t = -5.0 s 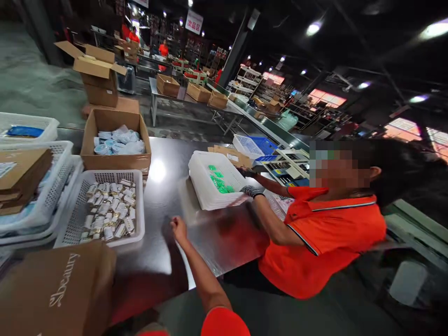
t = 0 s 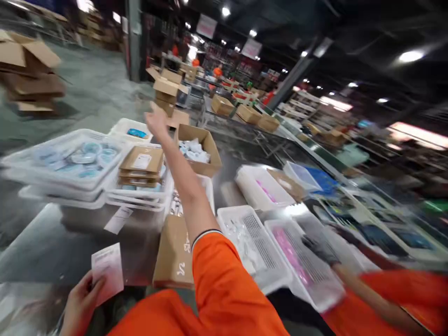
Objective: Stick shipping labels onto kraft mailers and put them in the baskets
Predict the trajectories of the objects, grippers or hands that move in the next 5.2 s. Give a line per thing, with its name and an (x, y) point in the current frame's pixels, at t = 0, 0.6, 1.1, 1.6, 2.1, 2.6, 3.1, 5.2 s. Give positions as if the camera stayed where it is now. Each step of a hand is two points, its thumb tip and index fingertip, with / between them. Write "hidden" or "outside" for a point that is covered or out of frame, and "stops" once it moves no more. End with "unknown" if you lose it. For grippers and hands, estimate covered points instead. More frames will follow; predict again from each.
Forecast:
strip of white shipping labels: (108, 272) (129, 307) outside outside outside outside outside (129, 313)
kraft Sbeauty mailer: (175, 250) (175, 250) (175, 250) (175, 250) (175, 250) (175, 250) (175, 250) (200, 213)

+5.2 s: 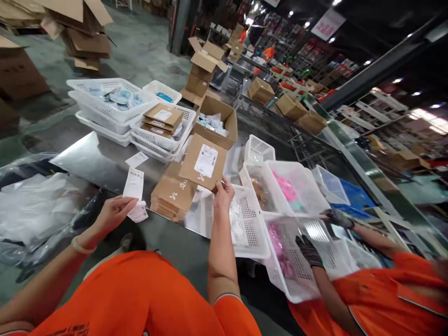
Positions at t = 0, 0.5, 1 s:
strip of white shipping labels: (134, 193) (126, 196) (130, 225)
kraft Sbeauty mailer: (203, 162) (189, 170) (189, 168)
left hand: (134, 203)/(138, 204) (134, 214)/(135, 203) (124, 203)/(128, 201)
right hand: (215, 180)/(217, 176) (177, 189)/(183, 178) (138, 222)/(142, 217)

